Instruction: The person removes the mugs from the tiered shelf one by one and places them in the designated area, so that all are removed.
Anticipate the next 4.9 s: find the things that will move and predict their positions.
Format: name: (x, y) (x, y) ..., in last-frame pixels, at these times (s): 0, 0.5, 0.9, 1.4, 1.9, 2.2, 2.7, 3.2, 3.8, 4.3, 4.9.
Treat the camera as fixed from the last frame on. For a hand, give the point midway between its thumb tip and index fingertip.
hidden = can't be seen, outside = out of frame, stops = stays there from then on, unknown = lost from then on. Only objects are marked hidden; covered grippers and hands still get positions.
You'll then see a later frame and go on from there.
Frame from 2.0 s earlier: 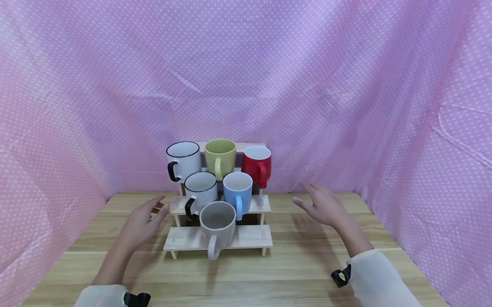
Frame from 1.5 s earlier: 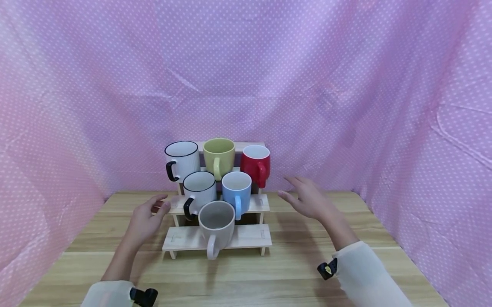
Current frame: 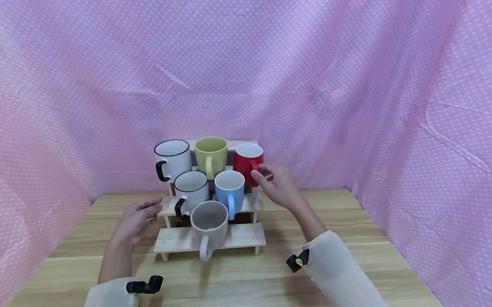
red mug: (248, 163) (249, 163) (249, 163) (251, 163) (257, 164) (266, 165) (292, 168) (313, 175) (323, 183) (324, 189) (324, 189)
right hand: (252, 173) (251, 172) (252, 172) (259, 170) (270, 172) (280, 174) (305, 177) (322, 183) (330, 191) (330, 195) (331, 197)

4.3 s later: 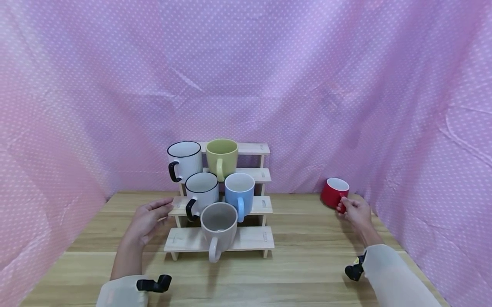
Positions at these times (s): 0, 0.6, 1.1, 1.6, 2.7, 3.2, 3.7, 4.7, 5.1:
right hand: (341, 200) (343, 202) (344, 200) (348, 185) (303, 166) (279, 168) (257, 171) (223, 175) (216, 174)

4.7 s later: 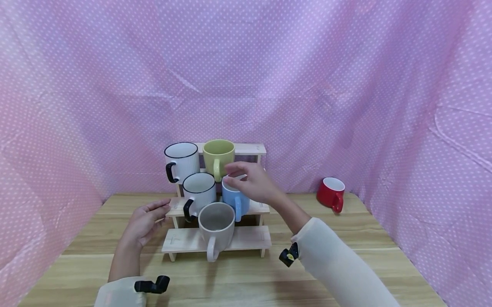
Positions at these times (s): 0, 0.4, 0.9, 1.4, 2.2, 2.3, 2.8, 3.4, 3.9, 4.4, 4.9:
yellow-green mug: (219, 159) (219, 159) (219, 159) (219, 159) (221, 157) (221, 156) (232, 142) (261, 137) (286, 140) (305, 150) (310, 166)
right hand: (221, 175) (213, 174) (211, 173) (212, 171) (214, 165) (215, 163) (227, 152) (255, 147) (283, 148) (302, 158) (308, 174)

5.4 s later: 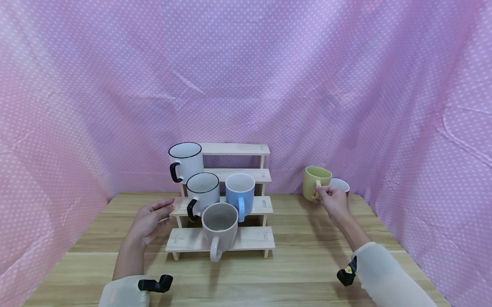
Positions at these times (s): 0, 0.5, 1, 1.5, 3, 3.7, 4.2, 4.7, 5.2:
right hand: (316, 190) (316, 197) (316, 198) (316, 198) (317, 199) (320, 184) (304, 174) (284, 170) (268, 171)

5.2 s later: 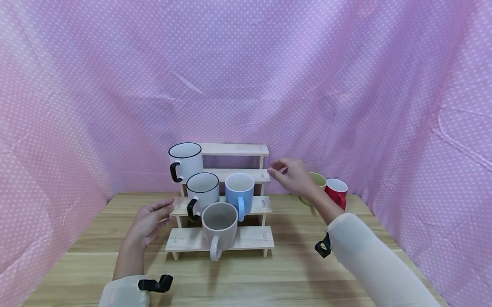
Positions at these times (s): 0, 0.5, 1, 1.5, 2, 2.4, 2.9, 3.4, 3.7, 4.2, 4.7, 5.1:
right hand: (267, 171) (251, 175) (234, 173) (214, 173) (192, 174) (178, 175) (171, 170) (167, 174) (167, 174) (166, 176) (167, 173) (167, 168)

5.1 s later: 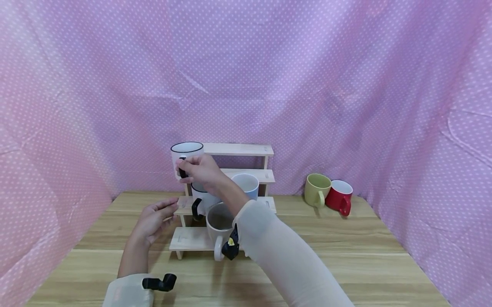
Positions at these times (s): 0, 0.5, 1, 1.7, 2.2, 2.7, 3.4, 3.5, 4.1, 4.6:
white mug with black rim and handle: (188, 162) (188, 162) (186, 162) (190, 151) (210, 141) (240, 135) (286, 139) (291, 141) (297, 157) (295, 177)
right hand: (172, 167) (174, 162) (181, 161) (191, 153) (212, 143) (244, 138) (292, 141) (296, 143) (302, 160) (298, 179)

